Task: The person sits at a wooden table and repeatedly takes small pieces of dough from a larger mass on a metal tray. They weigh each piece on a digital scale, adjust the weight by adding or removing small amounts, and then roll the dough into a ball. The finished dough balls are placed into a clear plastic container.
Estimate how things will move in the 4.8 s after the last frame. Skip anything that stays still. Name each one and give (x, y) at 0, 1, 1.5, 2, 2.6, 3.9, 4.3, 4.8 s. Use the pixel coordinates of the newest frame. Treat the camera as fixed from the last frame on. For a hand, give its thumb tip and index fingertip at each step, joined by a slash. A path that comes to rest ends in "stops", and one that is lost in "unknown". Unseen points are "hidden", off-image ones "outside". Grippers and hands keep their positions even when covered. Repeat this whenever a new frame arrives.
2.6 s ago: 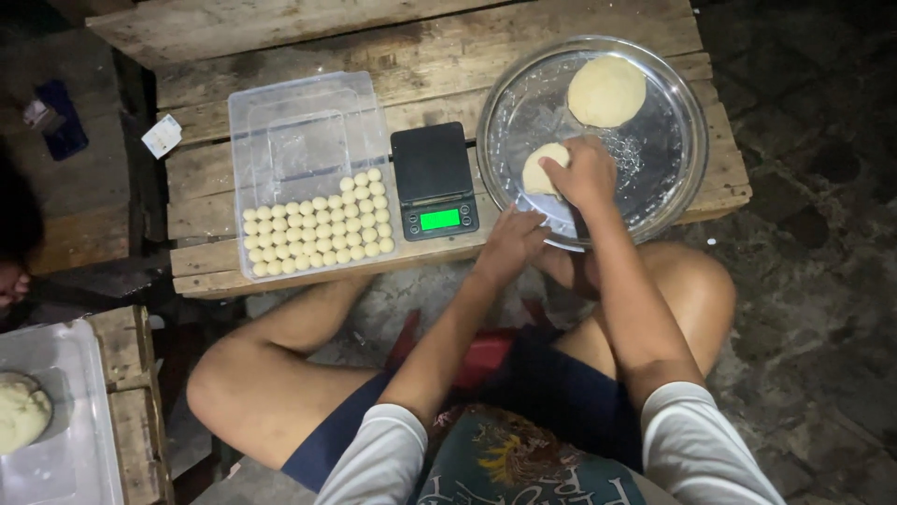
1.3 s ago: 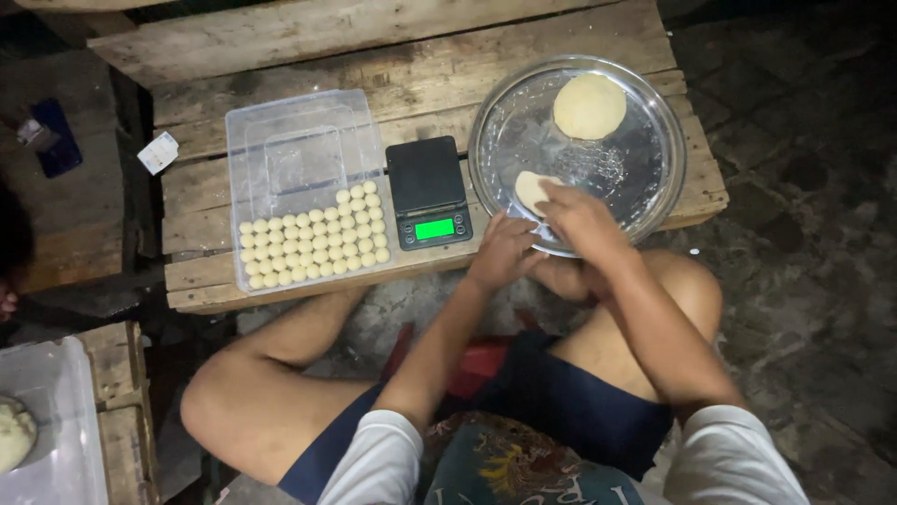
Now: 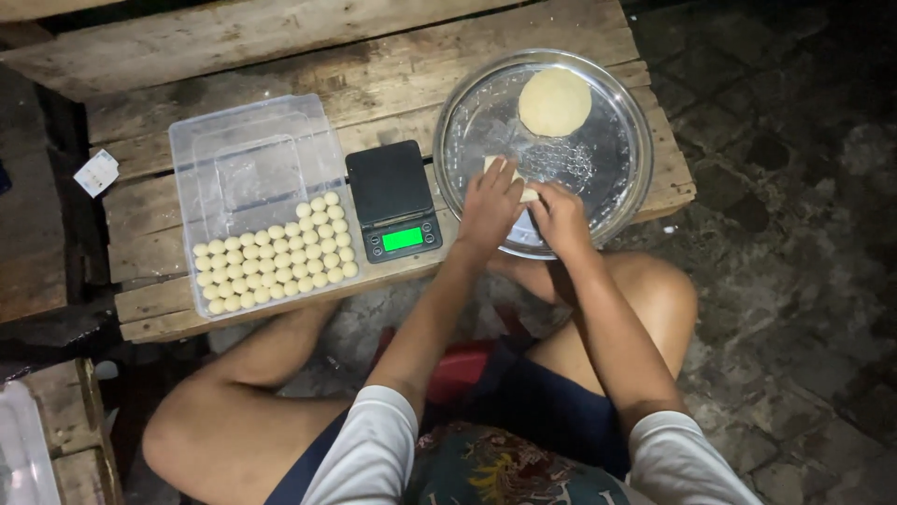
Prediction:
small dough portion: hidden (596, 191) (556, 172) (487, 202) (386, 177) stops
left hand: (522, 203)/(520, 180) (509, 201)/(516, 180) (533, 179)/(530, 156) (489, 200)/(489, 195) (391, 189)/(380, 173) (498, 232)/(508, 192) (503, 232)/(509, 191) (508, 237)/(512, 184)
right hand: (528, 199)/(524, 187) (593, 193)/(596, 186) (582, 179)/(604, 146) (510, 215)/(527, 164) (504, 214)/(524, 160) (516, 201)/(515, 192) (517, 210)/(521, 210) (540, 196)/(535, 184)

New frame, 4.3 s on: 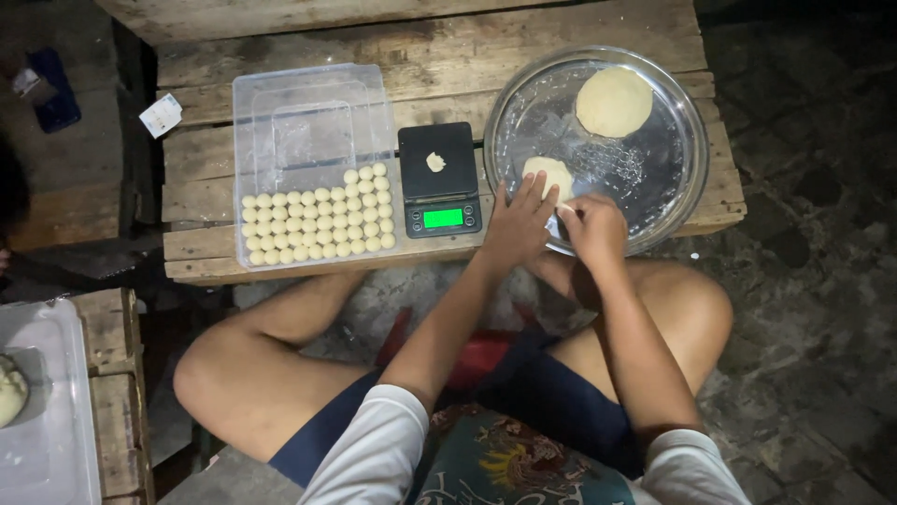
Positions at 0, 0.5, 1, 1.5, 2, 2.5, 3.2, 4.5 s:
tiny pinch of dough: hidden (591, 187) (528, 205) (404, 170) hidden hidden hidden hidden
left hand: (544, 229)/(557, 189) (551, 234)/(564, 181) (521, 200)/(519, 197) (404, 169)/(399, 161) (429, 164)/(425, 157) (430, 155)/(431, 143) (433, 293)/(439, 293) (447, 296)/(449, 296)
right hand: (562, 209)/(567, 209) (591, 197)/(588, 184) (529, 221)/(545, 179) (552, 200)/(584, 159) (553, 197)/(584, 156) (547, 199)/(579, 156) (564, 208)/(573, 199) (594, 205)/(592, 212)

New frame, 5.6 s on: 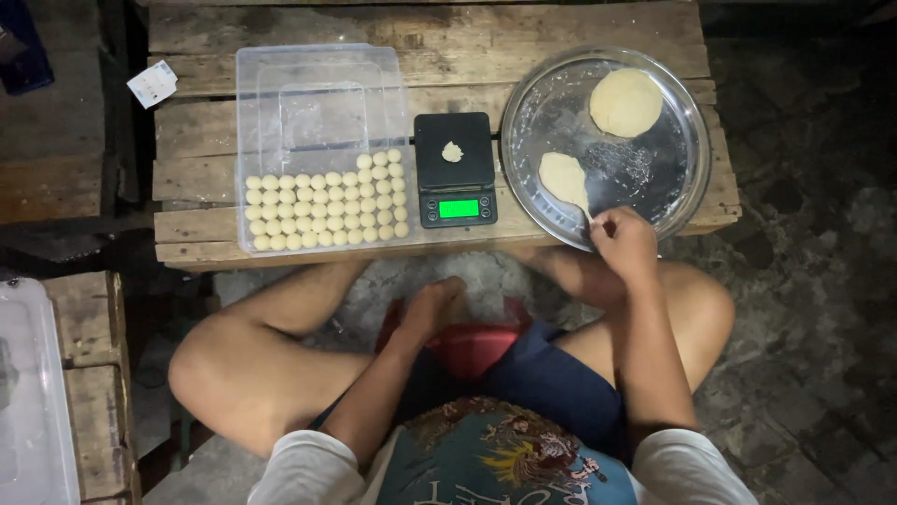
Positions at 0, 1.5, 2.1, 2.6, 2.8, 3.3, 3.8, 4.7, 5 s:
small dough portion: (451, 151) (451, 151) (451, 151) (451, 151) (451, 151) (451, 151) (451, 151) (464, 205) (473, 298)
left hand: (456, 298)/(457, 301) (462, 308)/(461, 301) (454, 311)/(455, 298) (455, 311)/(454, 302) (456, 312)/(456, 301) (455, 310)/(457, 299) (453, 311)/(457, 299) (465, 275)/(482, 273) (459, 276)/(472, 299)
right hand: (596, 225)/(598, 224) (568, 195)/(580, 194) (589, 211)/(593, 211) (607, 204)/(604, 204) (631, 195)/(629, 196) (585, 202)/(587, 206) (538, 191)/(539, 183) (470, 209)/(473, 193) (471, 330)/(478, 292)

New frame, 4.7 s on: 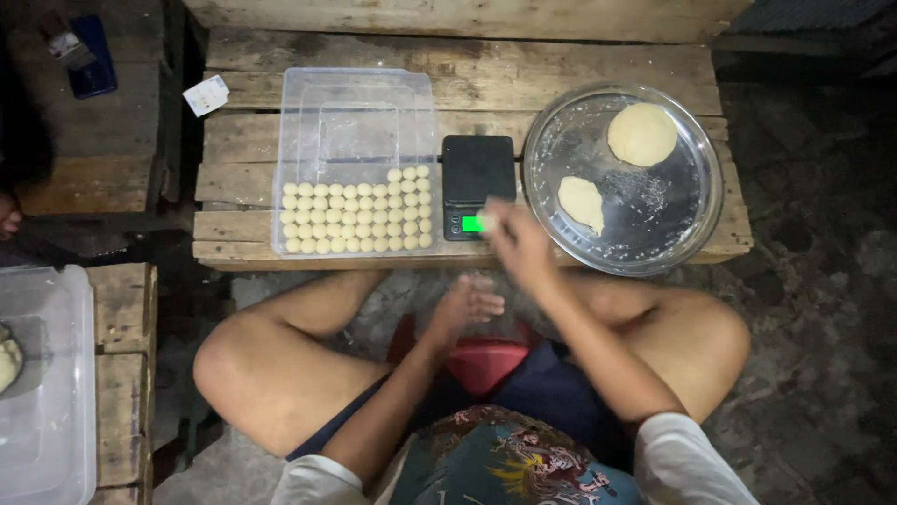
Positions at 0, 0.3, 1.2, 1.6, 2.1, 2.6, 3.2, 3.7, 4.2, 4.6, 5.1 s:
small dough portion: (486, 220) (492, 308) hidden hidden hidden hidden hidden hidden hidden hidden (440, 306)
left hand: (483, 288)/(498, 287) (478, 287)/(490, 310) (506, 326)/(544, 264) (502, 348)/(543, 280) (498, 325)/(533, 265) (483, 308)/(519, 260) (515, 316)/(530, 270) (493, 288)/(526, 259) (508, 287)/(503, 280) (507, 320)/(518, 297) (444, 309)/(447, 296)
right hand: (493, 223)/(496, 208) (489, 337)/(498, 300) (582, 402)/(600, 300) (531, 425)/(557, 299) (536, 395)/(561, 279) (513, 416)/(552, 298) (531, 361)/(574, 277) (488, 365)/(507, 291) (517, 316)/(536, 281) (507, 322)/(529, 268) (586, 278)/(610, 238)

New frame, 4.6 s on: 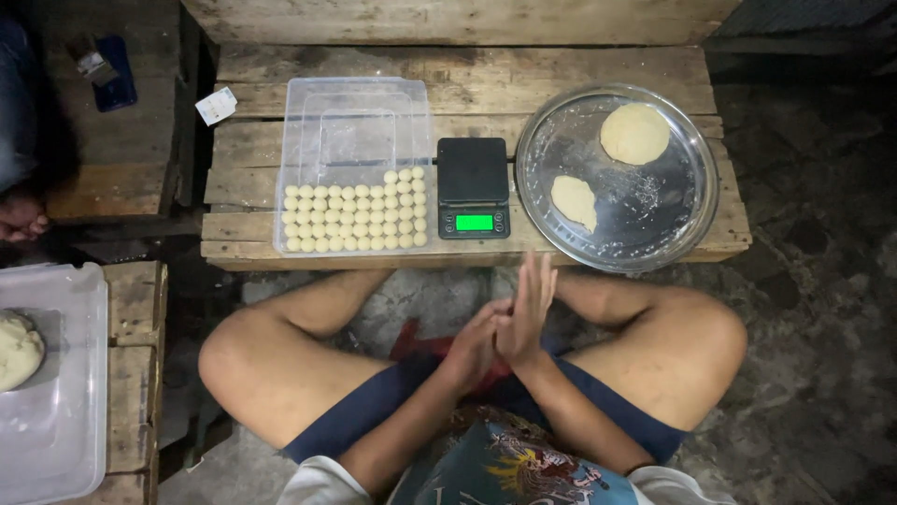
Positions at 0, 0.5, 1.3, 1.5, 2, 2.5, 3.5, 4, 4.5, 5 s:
small dough portion: hidden (434, 308) (370, 169) (374, 175) (377, 178) stops
left hand: (499, 321)/(510, 299) (438, 311)/(442, 299) (383, 168)/(375, 168) (384, 174)/(378, 175) (414, 195)/(395, 171) (441, 248)/(430, 224) (572, 290)/(553, 300) (587, 304)/(591, 294) (579, 241)/(601, 199) (587, 240)/(605, 204)
right hand: (494, 321)/(515, 268) (571, 277)/(596, 238) (633, 259)/(632, 241) (628, 260)/(628, 242) (620, 258)/(621, 242) (604, 242)/(625, 222) (598, 217)/(603, 216) (587, 215)/(595, 202) (594, 223)/(594, 220) (625, 245)/(622, 240)

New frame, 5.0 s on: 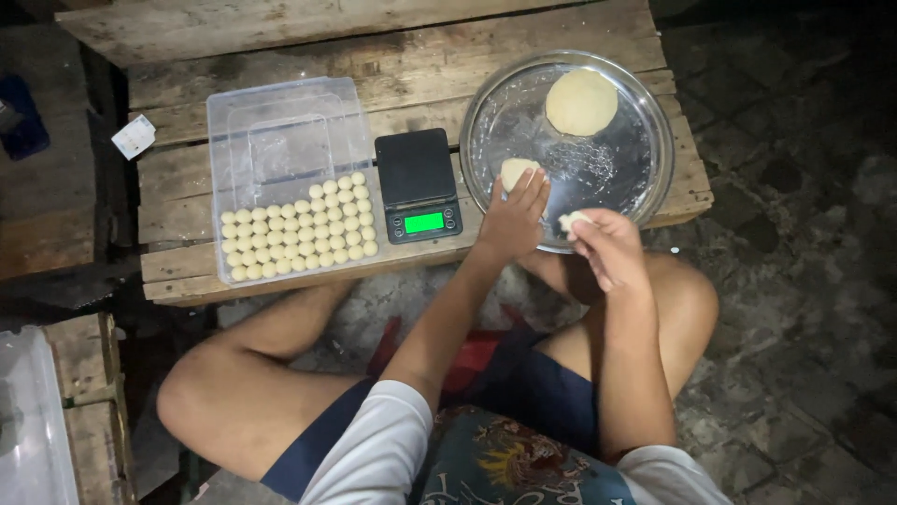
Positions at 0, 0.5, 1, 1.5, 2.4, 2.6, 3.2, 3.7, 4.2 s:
small dough portion: (572, 220) (533, 217) (429, 203) (418, 175) stops
tiny pinch of dough: hidden hidden hidden hidden hidden hidden hidden (553, 202) (457, 261)
left hand: (538, 221)/(550, 181) (536, 232)/(526, 208) (439, 206)/(434, 198) (419, 175)/(417, 168) (483, 351)/(488, 330) (482, 305)/(489, 274) (530, 221)/(542, 190) (528, 233)/(536, 186) (463, 258)/(467, 254)
right hand: (570, 225)/(567, 220) (550, 210)/(541, 213) (522, 220)/(532, 194) (533, 210)/(551, 185) (540, 199)/(543, 196) (530, 211)/(542, 190) (546, 215)/(551, 215) (562, 206)/(552, 199) (463, 267)/(450, 255)

